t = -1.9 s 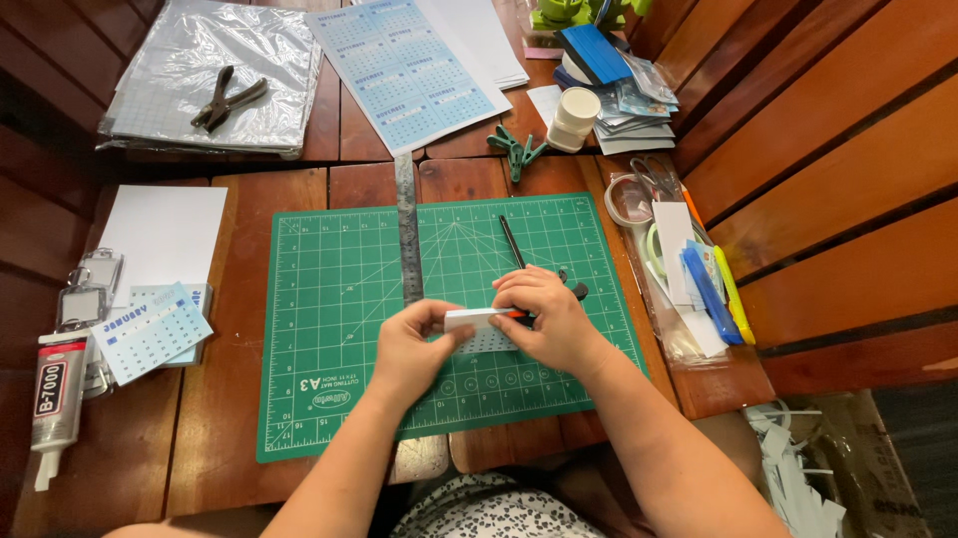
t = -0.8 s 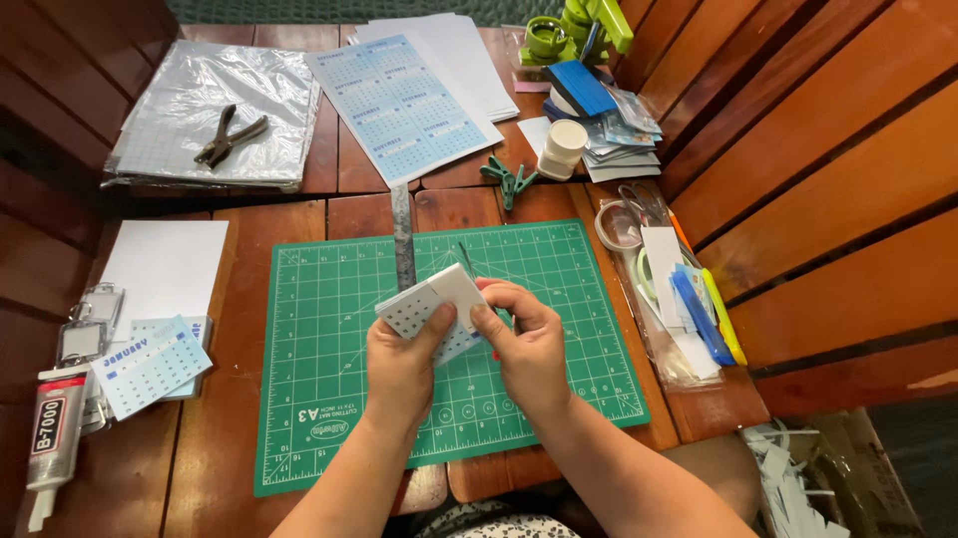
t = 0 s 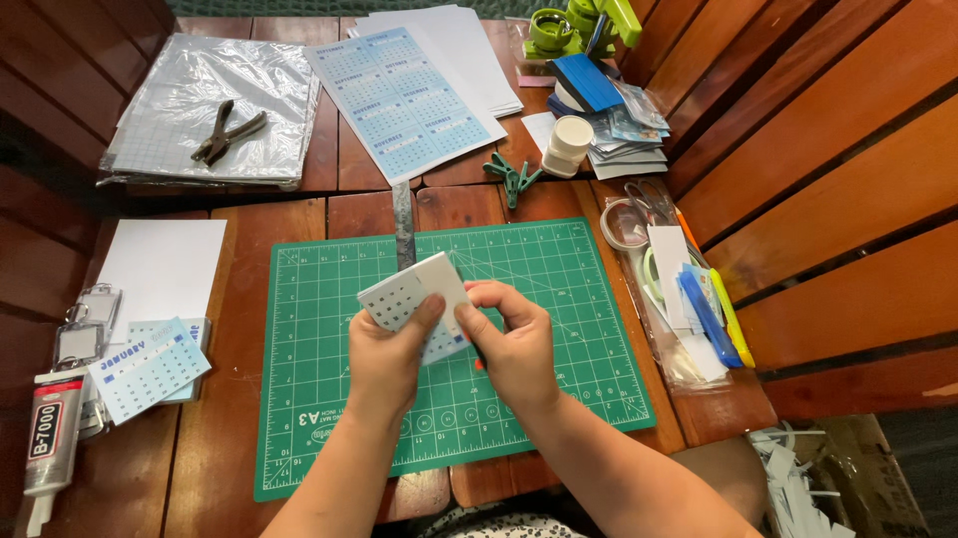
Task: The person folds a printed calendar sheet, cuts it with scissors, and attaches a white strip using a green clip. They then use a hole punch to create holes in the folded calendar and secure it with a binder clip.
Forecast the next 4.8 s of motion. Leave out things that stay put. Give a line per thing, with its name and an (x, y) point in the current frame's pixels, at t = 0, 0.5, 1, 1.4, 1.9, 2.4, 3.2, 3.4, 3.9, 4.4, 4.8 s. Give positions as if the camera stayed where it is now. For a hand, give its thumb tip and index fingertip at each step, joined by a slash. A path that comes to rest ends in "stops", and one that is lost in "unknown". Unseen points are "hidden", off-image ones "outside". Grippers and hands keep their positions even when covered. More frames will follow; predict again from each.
stack of small calendar cards with white strip: (418, 308) (386, 346) (351, 363) (371, 354) (411, 337) (429, 349) (431, 351) (419, 350) (342, 346) (327, 353) (356, 353)
black and orange bar clamp: (479, 351) (457, 402) (405, 415) (418, 409) (445, 390) (459, 401) (463, 407) (460, 405) (433, 382) (424, 385) (441, 389)
green plastic clip: (513, 188) (513, 188) (503, 180) (508, 199) (490, 190) (464, 284) (463, 302) (454, 287) (343, 268) (312, 280) (364, 285)
left hand: (445, 299)/(437, 289) (398, 342)/(398, 323) (372, 358)/(374, 340) (394, 347)/(394, 333) (431, 333)/(425, 323) (453, 343)/(444, 336) (455, 348)/(446, 339) (443, 346)/(437, 334) (364, 338)/(357, 322) (342, 345)/(334, 320) (382, 350)/(379, 331)
right hand: (456, 307)/(460, 308) (534, 198)/(541, 194) (498, 189)/(510, 177) (504, 183)/(524, 185) (511, 181)/(521, 179) (478, 264)/(483, 240) (461, 296)/(451, 251) (497, 267)/(472, 224) (441, 422)/(450, 375) (436, 410)/(440, 350) (436, 420)/(416, 338)

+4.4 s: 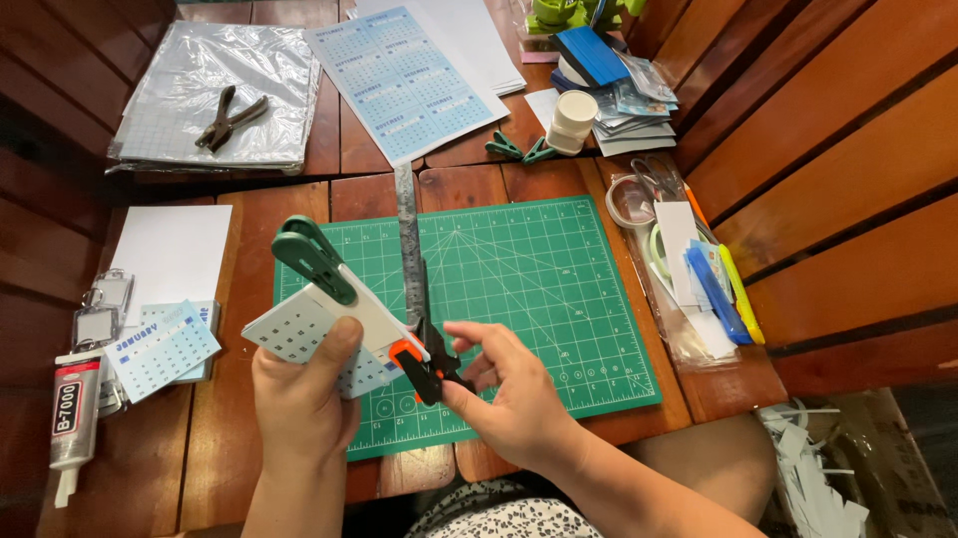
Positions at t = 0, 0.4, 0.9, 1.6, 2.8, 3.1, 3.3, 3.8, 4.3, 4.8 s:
stack of small calendar cards with white strip: (332, 332) (361, 332) (371, 306) (323, 289) (351, 345) (351, 342) (349, 342) (351, 343) (346, 327) (357, 322)
black and orange bar clamp: (430, 363) (446, 368) (448, 344) (493, 312) (527, 302) stops
green plastic clip: (314, 259) (366, 262) (376, 235) (301, 211) (334, 278) (336, 272) (329, 267) (297, 270) (291, 255) (318, 251)
left hand: (347, 324)/(339, 300) (386, 328)/(384, 311) (395, 301)/(387, 279) (342, 279)/(328, 265) (378, 335)/(370, 316) (379, 333)/(368, 316) (372, 330)/(365, 314) (357, 331)/(349, 314) (346, 313)/(333, 292) (361, 302)/(346, 286)
right hand: (442, 387)/(445, 329) (441, 397)/(421, 317) (443, 367)/(423, 295) (495, 337)/(476, 285) (434, 366)/(443, 328) (434, 361)/(437, 332) (435, 358)/(438, 339) (433, 369)/(450, 331) (433, 345)/(438, 322) (433, 324)/(433, 305)

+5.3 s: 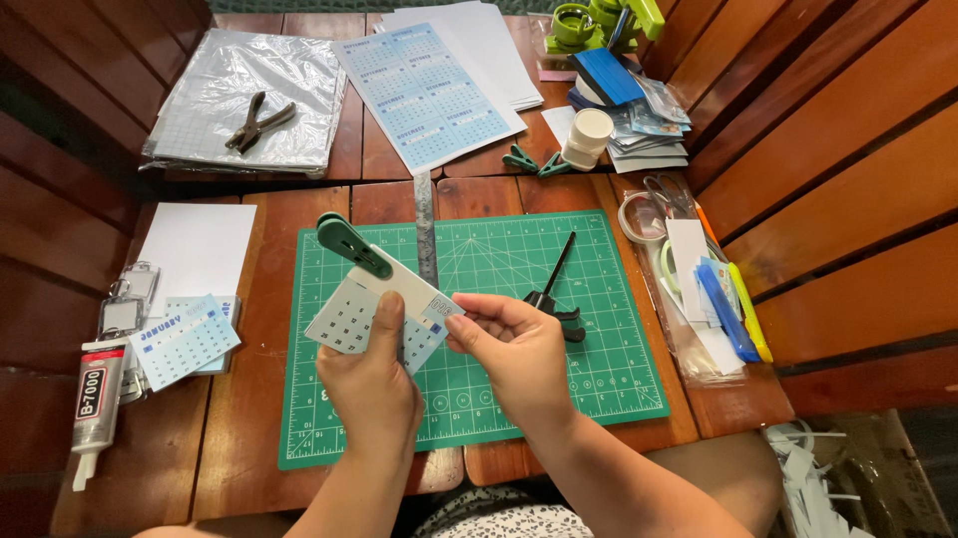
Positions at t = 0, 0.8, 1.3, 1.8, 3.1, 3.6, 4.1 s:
stack of small calendar cards with white strip: (383, 312) (415, 313) (464, 316) (478, 339) (500, 319) stops
green plastic clip: (353, 245) (360, 262) (399, 291) hidden hidden hidden hidden
left hand: (391, 298)/(379, 285) (407, 307)/(397, 287) (396, 352)/(353, 345) (453, 337)/(464, 334) (461, 327)/(477, 308) (470, 324)/(480, 316) (464, 331)/(475, 316)
right hand: (452, 321)/(454, 298) (451, 325)/(447, 301) (472, 313)/(476, 308) (466, 338)/(469, 331) (482, 320)/(515, 276) (480, 325)/(519, 271) (485, 326)/(525, 276)

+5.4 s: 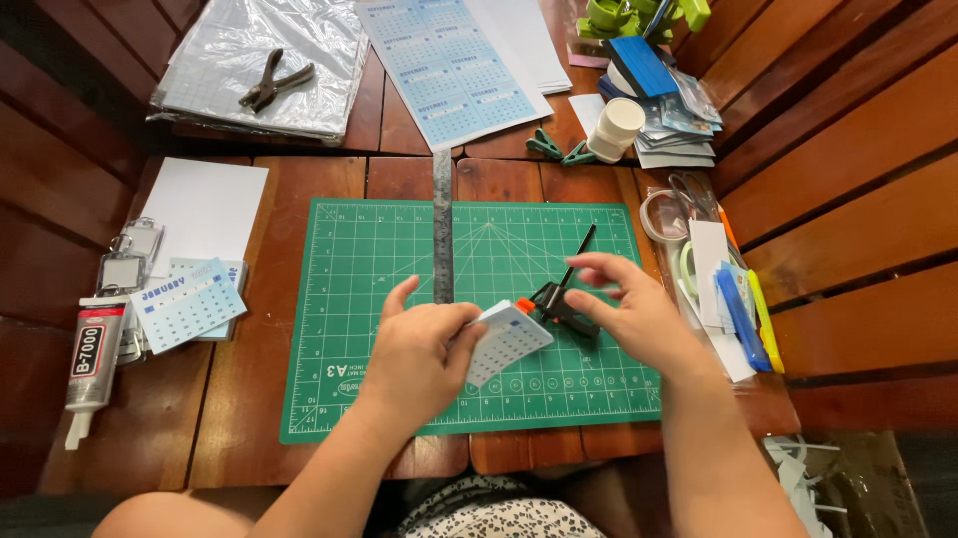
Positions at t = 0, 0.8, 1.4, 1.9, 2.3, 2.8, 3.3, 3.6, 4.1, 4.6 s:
stack of small calendar cards with white strip: (503, 339) (484, 335) (481, 322) (469, 312) (472, 311) (478, 310) (478, 316) stops
black and orange bar clamp: (557, 297) (561, 306) (553, 286) (569, 235) (603, 239) (579, 245) (569, 252) (571, 254) (578, 258) (587, 261)
left hand: (483, 328)/(481, 320) (458, 323)/(448, 335) (464, 305)/(448, 318) (453, 299)/(434, 307) (462, 295)/(441, 304) (468, 298)/(443, 305) (466, 305)/(443, 312) (469, 308)/(446, 312) (474, 307)/(452, 312) (474, 307)/(456, 309)
right hand: (566, 297)/(569, 264) (591, 327)/(575, 288) (583, 302)/(566, 255) (578, 270)/(576, 254) (600, 248)/(579, 231) (591, 254)/(556, 213) (582, 259)/(549, 222) (587, 262)/(552, 220) (601, 259)/(542, 228) (614, 265)/(542, 260)

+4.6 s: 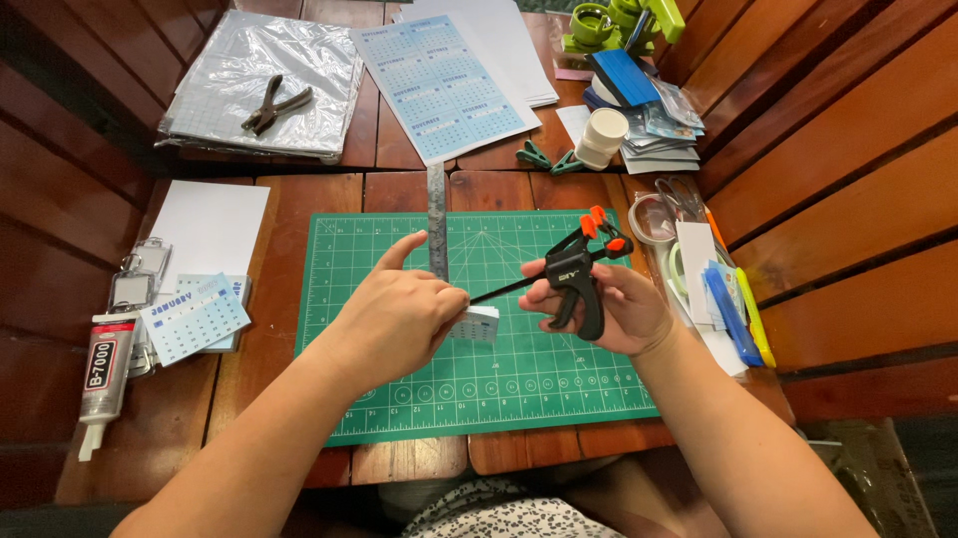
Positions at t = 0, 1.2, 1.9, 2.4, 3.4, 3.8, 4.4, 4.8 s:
stack of small calendar cards with white strip: (474, 321) (475, 315) (479, 320) (488, 322) (493, 328) stops
black and orange bar clamp: (572, 265) (569, 282) (542, 298) stops
left hand: (465, 311)/(448, 315) (463, 305)/(442, 311) (468, 310)/(446, 318) (461, 314)/(450, 326) (468, 315)/(457, 330) stops
right hand: (597, 267)/(529, 266) (570, 301)/(538, 253) (550, 333)/(529, 271) stops

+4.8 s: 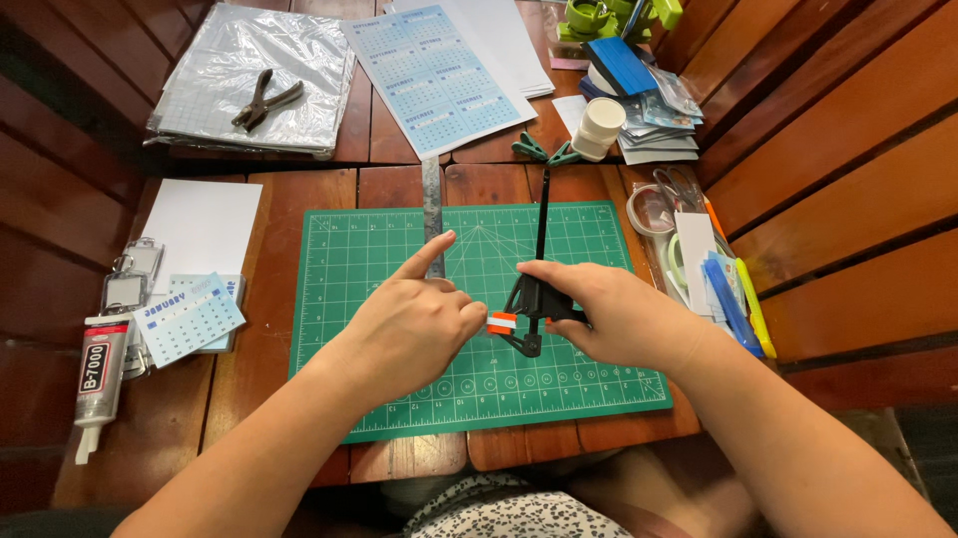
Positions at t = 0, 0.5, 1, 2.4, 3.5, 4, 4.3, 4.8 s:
stack of small calendar cards with white strip: (493, 323) (494, 323) (496, 322) (498, 324) (491, 332) (472, 341) (470, 340) (483, 349)
black and orange bar clamp: (537, 297) (537, 297) (536, 297) (536, 298) (537, 306) (543, 307) (532, 309) (535, 320)
left hand: (461, 312)/(457, 326) (465, 312)/(457, 327) (465, 313)/(461, 325) (467, 315)/(461, 332) (483, 323)/(456, 332) (398, 342)/(400, 282) (474, 366)/(464, 323) (486, 384)/(476, 348)
right hand: (553, 328)/(527, 267) (555, 328)/(524, 267) (556, 327)/(523, 265) (561, 330)/(526, 268) (563, 336)/(526, 274) (566, 333)/(535, 277) (555, 340)/(525, 284) (555, 349)/(526, 297)

